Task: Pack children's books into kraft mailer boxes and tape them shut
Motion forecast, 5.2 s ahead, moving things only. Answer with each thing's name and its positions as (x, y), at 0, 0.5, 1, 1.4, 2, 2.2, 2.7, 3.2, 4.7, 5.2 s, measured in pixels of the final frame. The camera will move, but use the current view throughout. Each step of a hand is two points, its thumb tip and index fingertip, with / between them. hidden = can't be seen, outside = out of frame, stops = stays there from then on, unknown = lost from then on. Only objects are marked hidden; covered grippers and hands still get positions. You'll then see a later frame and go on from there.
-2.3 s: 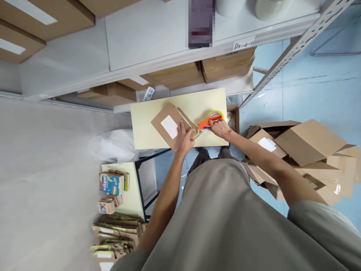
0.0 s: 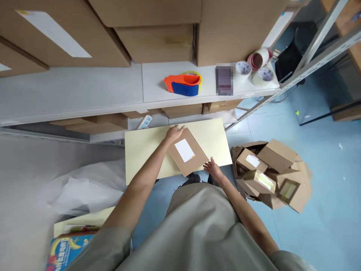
kraft mailer box with white labels: (187, 151) (191, 152) (195, 155) (195, 156) (202, 153) (205, 153) (209, 157) (228, 181) outside outside
left hand: (184, 127)/(179, 127) (177, 129)/(178, 140) (179, 156)/(177, 159) (184, 155)/(181, 159) (186, 161)/(186, 155) (187, 166)/(189, 162) (195, 175)/(195, 174) (214, 199)/(213, 199) outside/(349, 234) outside
right hand: (211, 156)/(204, 161) (220, 154)/(207, 154) (214, 153)/(214, 155) (210, 154)/(218, 158) (218, 161)/(219, 160) (219, 163)/(219, 161) (225, 162)/(223, 157) (244, 184)/(239, 175) outside (352, 184)/(349, 179)

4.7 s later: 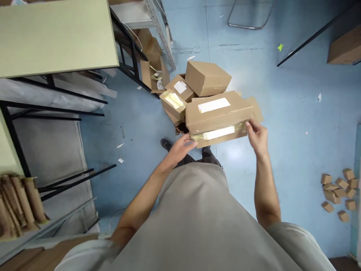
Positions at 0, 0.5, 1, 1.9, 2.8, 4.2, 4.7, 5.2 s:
kraft mailer box with white labels: (219, 118) (259, 118) (246, 110) (118, 155) hidden hidden hidden hidden
left hand: (196, 142)/(196, 136) (253, 139)/(250, 134) (218, 135)/(220, 131) (52, 172)/(52, 169) outside unknown
right hand: (246, 124)/(243, 129) (258, 106)/(260, 103) (233, 105)/(234, 99) (78, 144)/(91, 133) outside outside outside outside

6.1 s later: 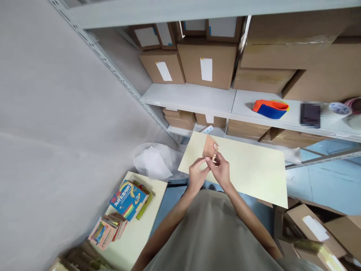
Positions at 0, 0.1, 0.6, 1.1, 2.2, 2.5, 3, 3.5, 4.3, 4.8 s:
small pink children's book: (210, 148) (214, 147) (208, 143) (210, 139) (202, 148) (199, 145) (196, 149) (196, 147) (205, 141) (181, 143)
left hand: (212, 162)/(211, 158) (211, 160)/(209, 154) (202, 149)/(201, 149) (212, 152)/(210, 147) (189, 147)/(186, 150) (188, 150)/(188, 149) (188, 148)/(186, 154) (189, 148)/(190, 145) (199, 148)/(201, 145) (185, 142)/(185, 139)
right hand: (207, 157)/(208, 154) (214, 152)/(211, 155) (215, 143)/(212, 140) (209, 145)/(206, 143) (211, 148)/(209, 147) (210, 147)/(209, 145) (205, 146)/(206, 153) (203, 149)/(204, 148) (206, 143)/(206, 143) (189, 152)/(184, 150)

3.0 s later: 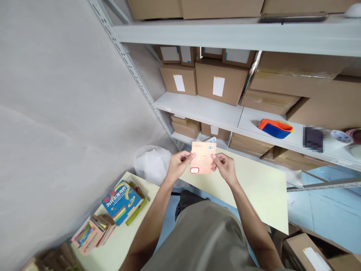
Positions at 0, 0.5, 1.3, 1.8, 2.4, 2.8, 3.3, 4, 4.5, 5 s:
small pink children's book: (203, 157) (202, 155) (210, 152) (187, 152) (199, 159) (204, 152) stops
white foam wrapping sheet: hidden hidden hidden hidden hidden hidden hidden (155, 165) (156, 164) (182, 161)
left hand: (196, 155)/(193, 161) (196, 155)/(197, 153) (206, 157)/(208, 154) (192, 149)/(192, 146) (193, 154)/(193, 156) (192, 150)/(194, 149) (170, 156)/(170, 152) (157, 174)/(155, 170) (155, 165)/(153, 160) (165, 149)/(169, 148)
right hand: (212, 155)/(212, 162) (209, 159)/(209, 158) (212, 153)/(212, 153) (196, 159)/(191, 157) (203, 153)/(204, 157) (203, 150)/(205, 152) (182, 156)/(185, 156) unknown

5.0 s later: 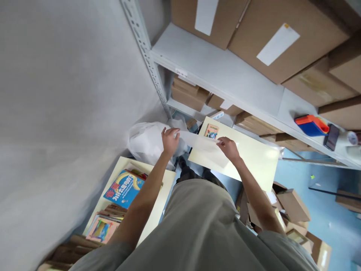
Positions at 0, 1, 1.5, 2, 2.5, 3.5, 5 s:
small pink children's book: (212, 132) (212, 132) (212, 132) (212, 132) (212, 132) (234, 142) (246, 155)
white foam wrapping sheet: (202, 149) (238, 155) (241, 153) (237, 153) (239, 156) (239, 156) (235, 151)
left hand: (178, 133)/(180, 131) (220, 141)/(218, 138) (233, 153)/(234, 146) (224, 158)/(229, 146) (216, 144)/(214, 137) (232, 145)/(227, 147) (243, 156)/(242, 154)
right hand: (218, 144)/(216, 142) (258, 154)/(256, 154) (244, 157)/(246, 149) (246, 164)/(250, 155) (226, 152)/(229, 144) (239, 148)/(234, 148) (250, 159)/(248, 160)

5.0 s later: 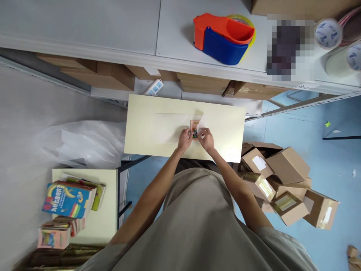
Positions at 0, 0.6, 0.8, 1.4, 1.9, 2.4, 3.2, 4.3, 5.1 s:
small pink children's book: (197, 129) (198, 130) (199, 129) (197, 127) (189, 128) (184, 127) (185, 130) (170, 127) (145, 112)
white foam wrapping sheet: (180, 128) (182, 128) (182, 128) (182, 126) (178, 126) (178, 127) (178, 128) (170, 127) (146, 111)
left hand: (192, 132)/(192, 130) (192, 135)/(192, 132) (193, 135)/(194, 132) (199, 136)/(194, 129) (186, 139)/(189, 141) (174, 136)/(175, 136) (176, 133)/(179, 127) (157, 131)/(154, 125) (136, 118)/(138, 117)
right hand: (198, 134)/(198, 135) (204, 129)/(204, 127) (204, 123)/(205, 125) (206, 128)/(198, 123) (190, 120)/(191, 118) (189, 120)/(188, 114) (187, 132)/(190, 133) (171, 131)/(176, 128) (147, 118)/(149, 115)

